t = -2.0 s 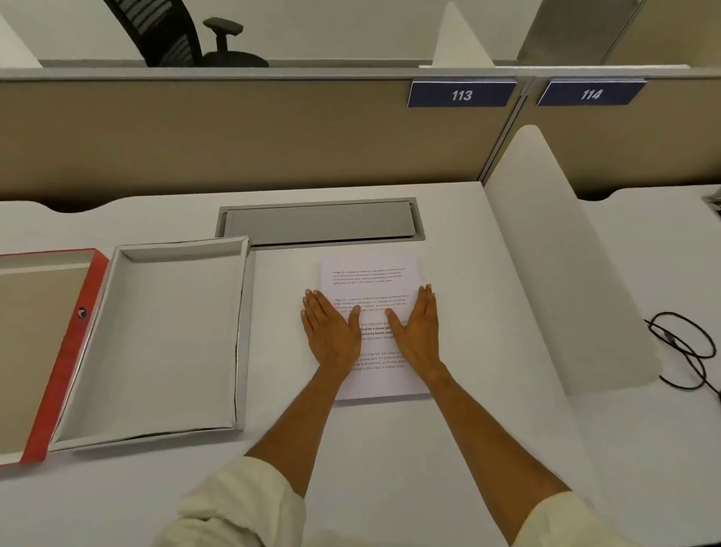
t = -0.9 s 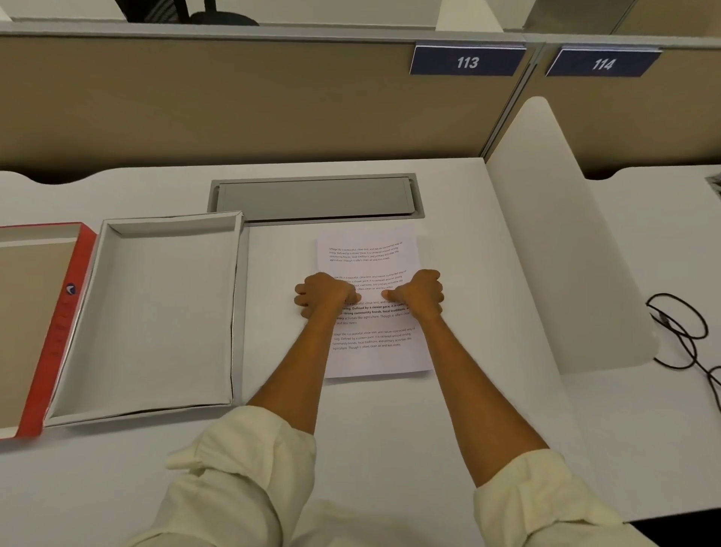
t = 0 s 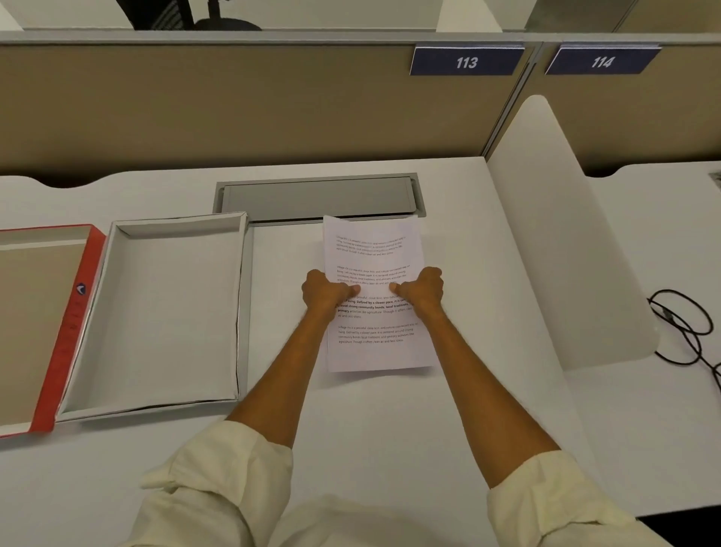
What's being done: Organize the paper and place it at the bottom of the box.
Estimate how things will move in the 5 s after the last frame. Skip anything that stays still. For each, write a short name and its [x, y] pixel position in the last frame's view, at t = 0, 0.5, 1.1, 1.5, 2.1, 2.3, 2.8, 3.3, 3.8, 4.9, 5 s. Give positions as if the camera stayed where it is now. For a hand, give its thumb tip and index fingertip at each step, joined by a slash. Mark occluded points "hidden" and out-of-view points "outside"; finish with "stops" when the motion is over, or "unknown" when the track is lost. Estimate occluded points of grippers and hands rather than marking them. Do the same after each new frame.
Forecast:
stack of printed white paper: [376, 293] [381, 251] [387, 265] [384, 269] [382, 262] [382, 256] [371, 273] [331, 286] [254, 297] [148, 306] [151, 308]
left hand: [359, 287]/[334, 283] [356, 261]/[323, 246] [357, 275]/[329, 259] [363, 278]/[321, 253] [361, 270]/[328, 251] [362, 262]/[329, 244] [352, 260]/[326, 254] [309, 270]/[286, 264] [239, 279]/[217, 276] [131, 296]/[118, 291] [133, 296]/[121, 290]
right hand: [388, 286]/[420, 278] [411, 250]/[439, 243] [411, 272]/[440, 261] [397, 277]/[445, 253] [394, 269]/[438, 251] [394, 258]/[436, 245] [389, 257]/[427, 248] [346, 266]/[384, 260] [274, 274]/[316, 266] [181, 296]/[200, 283] [191, 296]/[203, 287]

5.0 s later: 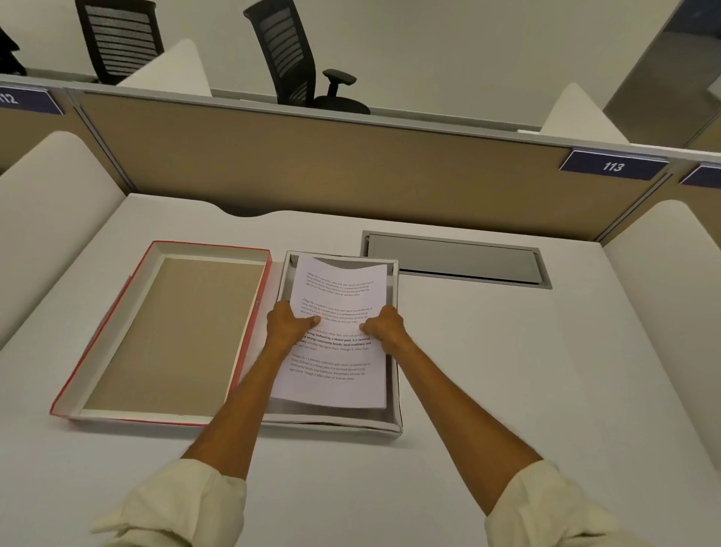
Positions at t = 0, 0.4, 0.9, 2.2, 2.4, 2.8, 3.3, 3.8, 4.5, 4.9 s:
left hand: [319, 319]/[303, 311] [316, 321]/[303, 315] [314, 321]/[299, 315] [310, 333]/[295, 321] [312, 332]/[295, 319] [316, 334]/[303, 333] [350, 373]/[345, 367] [337, 376]/[331, 375] [331, 374]/[334, 380] [189, 324]/[184, 319]
right hand: [363, 327]/[368, 320] [366, 323]/[365, 322] [367, 329]/[368, 329] [378, 332]/[383, 329] [377, 332]/[383, 327] [377, 302]/[379, 298] [353, 274]/[349, 266] [351, 273]/[338, 272] [352, 270]/[337, 267] [290, 307]/[288, 286]

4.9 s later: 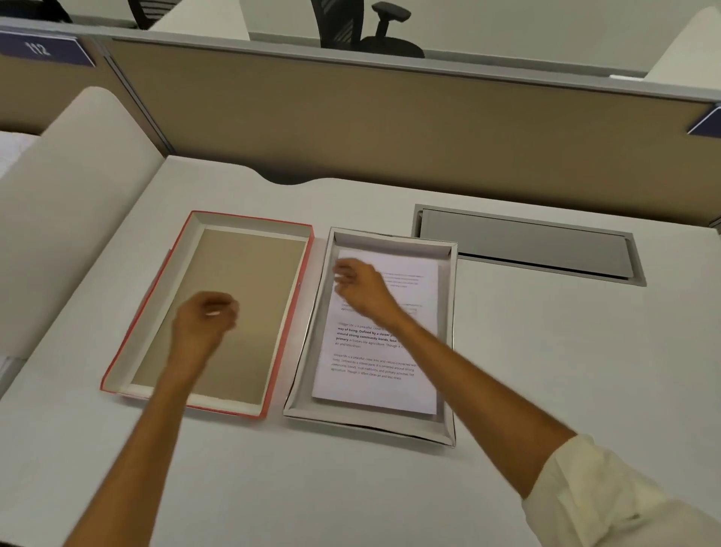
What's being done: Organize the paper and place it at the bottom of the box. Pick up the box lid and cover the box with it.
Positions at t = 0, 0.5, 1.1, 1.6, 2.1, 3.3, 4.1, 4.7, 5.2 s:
red cardboard box lid: [220, 310] [223, 312] [194, 293] [218, 298] [247, 294] [380, 329] stops
left hand: [228, 311]/[222, 304] [148, 325]/[136, 322] [121, 292]/[100, 278] [179, 278]/[133, 254] [191, 255]/[187, 254] [315, 314]/[308, 293] [317, 308]/[308, 287] [357, 321]/[342, 284] [358, 323]/[341, 287]
right hand: [334, 297]/[332, 271] [281, 351]/[280, 343] [294, 348]/[282, 348] [181, 242]/[195, 259] [223, 255]/[237, 242] [461, 321]/[455, 317] [456, 320]/[448, 325] [401, 334]/[434, 300] [400, 336]/[432, 303]

